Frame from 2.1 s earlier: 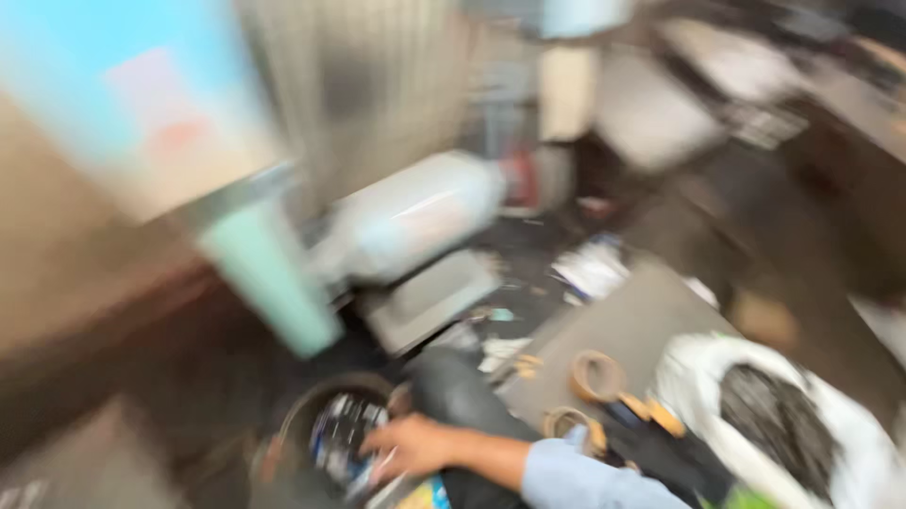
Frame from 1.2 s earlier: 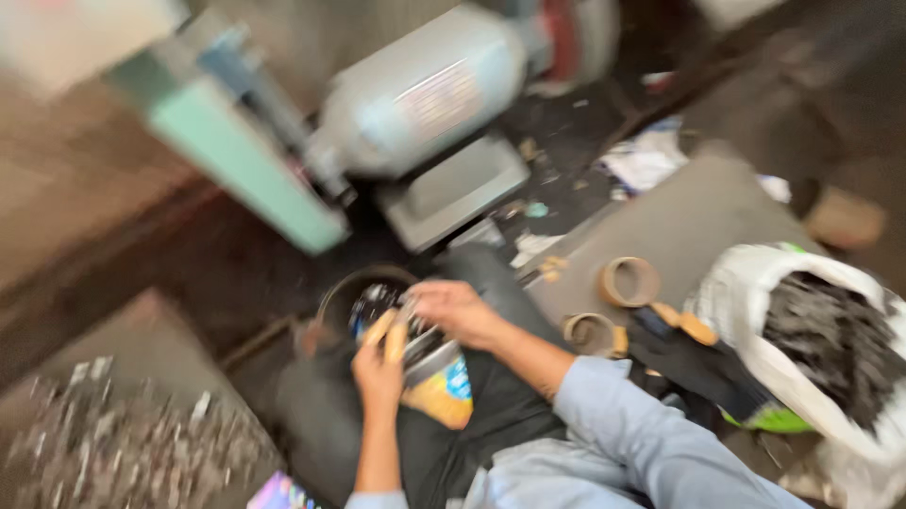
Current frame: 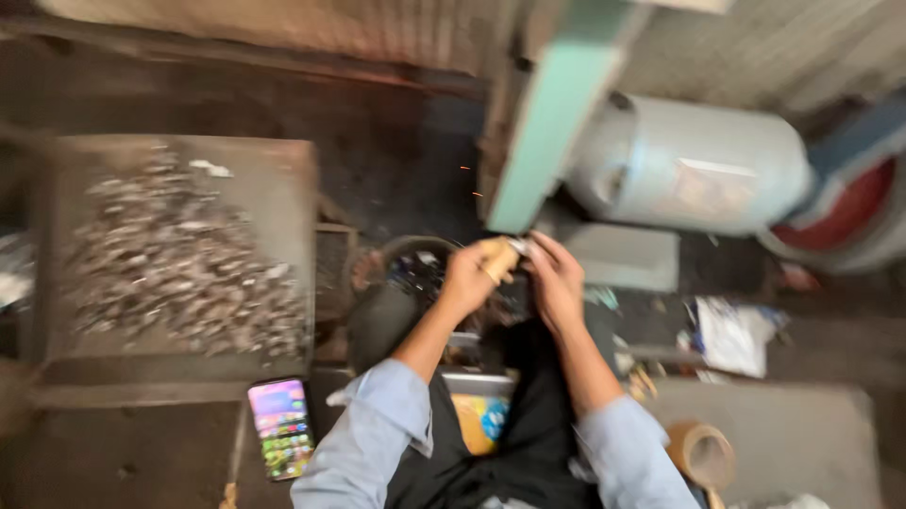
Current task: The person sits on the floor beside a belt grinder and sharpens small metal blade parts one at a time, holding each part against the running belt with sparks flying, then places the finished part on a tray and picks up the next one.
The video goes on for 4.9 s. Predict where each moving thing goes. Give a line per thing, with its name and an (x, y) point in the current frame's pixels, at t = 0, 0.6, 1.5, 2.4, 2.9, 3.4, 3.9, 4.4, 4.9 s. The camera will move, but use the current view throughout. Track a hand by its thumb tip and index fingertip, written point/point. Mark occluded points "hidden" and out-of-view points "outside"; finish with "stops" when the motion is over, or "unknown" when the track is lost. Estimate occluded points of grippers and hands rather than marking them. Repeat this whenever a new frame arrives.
small metal blade part: hidden hidden (508, 246) (364, 239) (276, 235) stops
small metal blade part: hidden hidden hidden hidden hidden (514, 309) (510, 283) (512, 243) (516, 247)
left hand: (512, 252)/(515, 241) (322, 253)/(323, 230) (494, 253)/(502, 247) (333, 263)/(332, 264) (346, 276)/(343, 265) (490, 322)/(484, 298) (494, 293)/(500, 278) (499, 251)/(508, 247) (498, 254)/(495, 240)
right hand: (531, 251)/(530, 234) (454, 348)/(448, 326) (525, 235)/(517, 227) (535, 286)/(535, 267) (452, 342)/(467, 302) (521, 314)/(524, 290) (532, 280)/(520, 270) (531, 230)/(524, 227) (538, 249)/(532, 237)

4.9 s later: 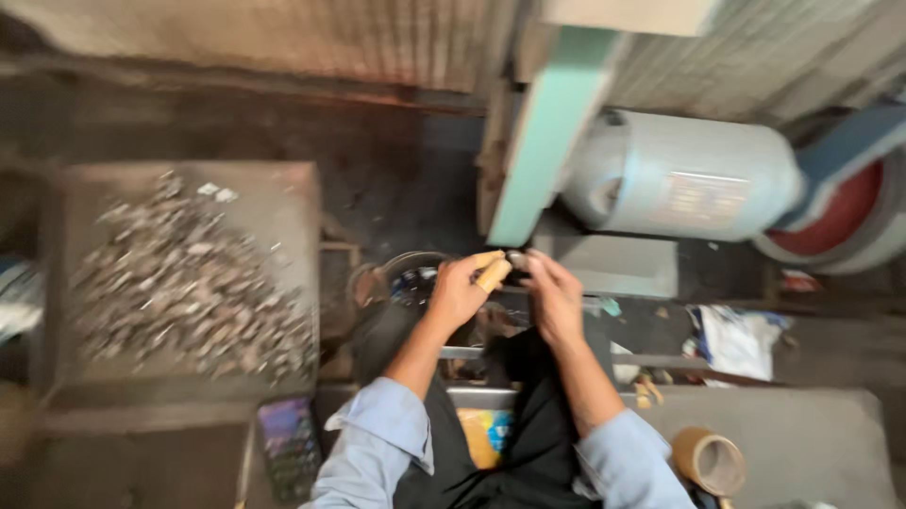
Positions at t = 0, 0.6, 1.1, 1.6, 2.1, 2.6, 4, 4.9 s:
small metal blade part: hidden hidden (497, 314) (509, 259) (513, 254) hidden hidden hidden
left hand: (496, 268)/(493, 254) (322, 242)/(317, 225) (483, 321)/(492, 306) (498, 266)/(505, 256) (507, 259)/(514, 253) (268, 298)/(266, 288) (493, 282)/(498, 268) (486, 284)/(477, 264)
right hand: (536, 261)/(529, 250) (454, 366)/(455, 338) (517, 313)/(507, 295) (514, 258)/(520, 238) (517, 254)/(519, 236) (484, 357)/(483, 325) (513, 274)/(512, 253) (525, 283)/(551, 254)

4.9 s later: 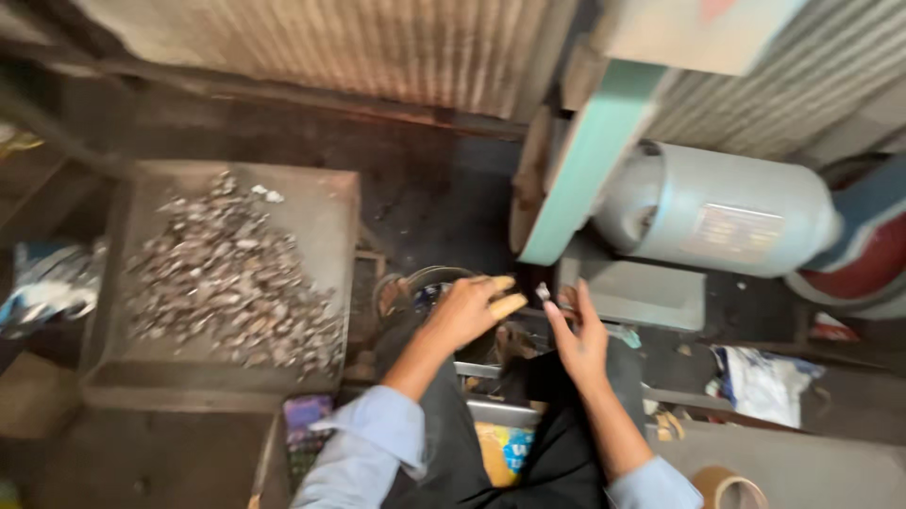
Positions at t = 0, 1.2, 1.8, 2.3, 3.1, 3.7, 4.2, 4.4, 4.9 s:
small metal blade part: hidden (529, 317) (535, 277) hidden hidden hidden hidden hidden hidden
small metal blade part: hidden hidden hidden hidden (519, 336) (535, 275) (542, 278) hidden hidden
left hand: (512, 303)/(504, 283) (519, 328)/(525, 314) (525, 280)/(534, 278) (405, 285)/(399, 268) (507, 347)/(503, 322) (524, 282)/(530, 274) (538, 284)/(541, 273) (469, 301)/(463, 279) (320, 295)/(319, 288)
right hand: (551, 306)/(578, 279) (548, 323)/(543, 300) (548, 269)/(550, 252) (539, 330)/(549, 300) (526, 350)/(528, 321) (541, 274)/(552, 251) (548, 282)/(555, 263) (541, 327)/(551, 306) (471, 416)/(468, 380)

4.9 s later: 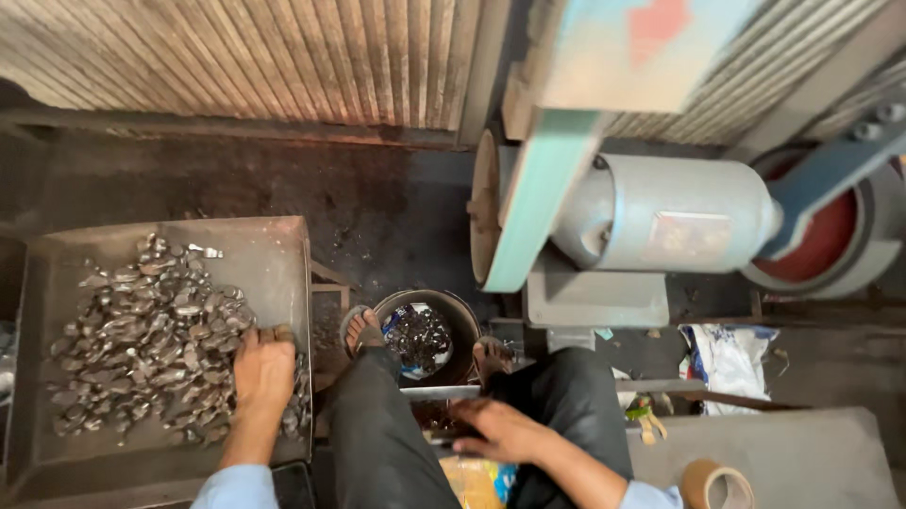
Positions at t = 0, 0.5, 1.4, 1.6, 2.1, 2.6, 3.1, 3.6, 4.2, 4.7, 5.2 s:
small metal blade part: hidden hidden (506, 380) (504, 350) (501, 301) (507, 295) hidden hidden hidden hidden hidden
small metal blade part: hidden hidden hidden hidden hidden hidden hidden (475, 350) (499, 347) (504, 293) (509, 298)
left hand: (279, 347)/(278, 340) (271, 360)/(278, 342) (498, 399)/(498, 375) (490, 362)/(494, 342) (490, 312)/(497, 300) (495, 304)/(502, 297) (336, 314)/(325, 302) (460, 375)/(455, 364) (484, 352)/(489, 338) (494, 295)/(502, 292) (489, 306)/(490, 293)
right hand: (458, 451)/(450, 412) (465, 460)/(453, 424) (520, 378)/(508, 364) (517, 360)/(512, 332) (507, 305)/(512, 280) (514, 298)/(519, 274) (511, 360)/(515, 328) (471, 376)/(478, 342) (509, 357)/(508, 326) (508, 287)/(514, 265) (518, 306)/(527, 282)

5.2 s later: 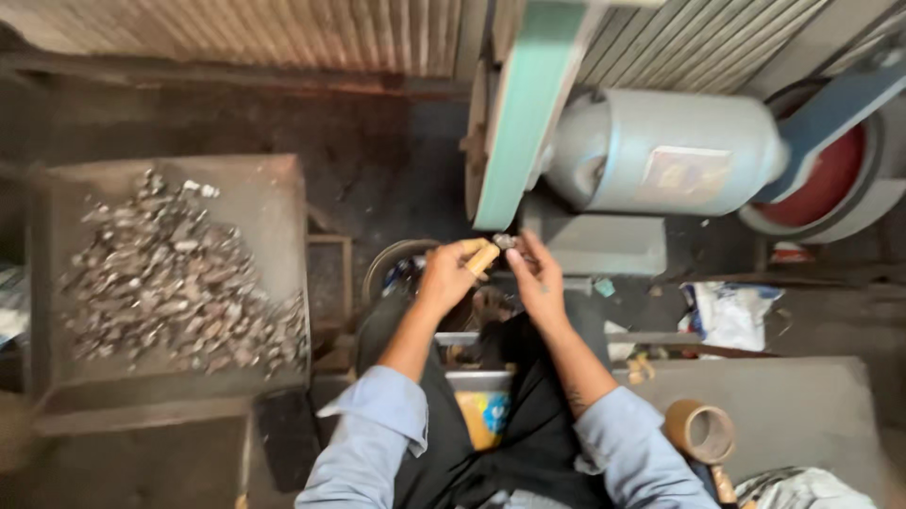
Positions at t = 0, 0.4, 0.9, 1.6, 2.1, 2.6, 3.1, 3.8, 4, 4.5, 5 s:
small metal blade part: hidden hidden (484, 311) (494, 249) (498, 236) hidden hidden hidden hidden hidden hidden
small metal blade part: hidden hidden hidden hidden hidden hidden hidden (494, 280) (495, 248) (495, 239) hidden
left hand: (482, 248)/(484, 237) (285, 296)/(282, 278) (487, 329)/(480, 293) (484, 254)/(488, 244) (490, 242)/(496, 234) (316, 263)/(301, 252) (381, 289)/(364, 267) (477, 291)/(481, 280) (481, 255)/(488, 249) (485, 247)/(493, 242) (331, 272)/(325, 251)
right hand: (511, 250)/(521, 227) (463, 344)/(463, 315) (488, 310)/(481, 295) (502, 249)/(507, 226) (505, 230)/(510, 212) (500, 303)/(500, 276) (449, 325)/(442, 298) (505, 288)/(492, 285) (499, 254)/(488, 247) (500, 240)/(491, 236) (492, 317)/(487, 296)

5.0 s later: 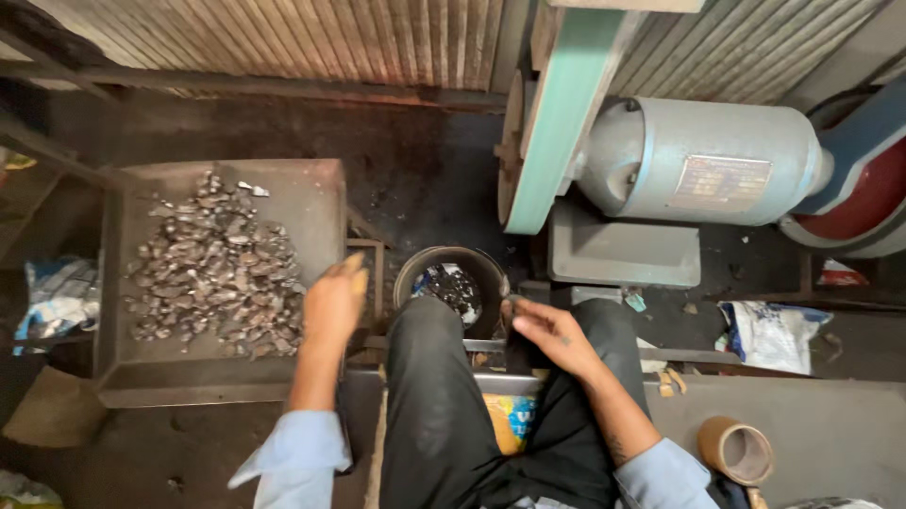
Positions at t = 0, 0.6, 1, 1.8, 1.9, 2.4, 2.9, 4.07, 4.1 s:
small metal blade part: hidden (460, 298) (522, 299) (532, 244) (533, 243) hidden hidden hidden hidden
left hand: (364, 273)/(359, 254) (446, 301)/(446, 288) (509, 311)/(515, 295) (524, 249)/(531, 248) (531, 248)/(538, 245) (313, 300)/(307, 289) (363, 285)/(356, 261) (517, 256)/(524, 249) (518, 254)/(524, 247)
right hand: (518, 324)/(514, 303) (479, 336)/(476, 307) (529, 311)/(518, 305) (536, 245)/(527, 241) (543, 244)/(532, 238) (496, 329)/(497, 304) (470, 357)/(469, 328) (536, 249)/(525, 251) (535, 246)/(524, 248)

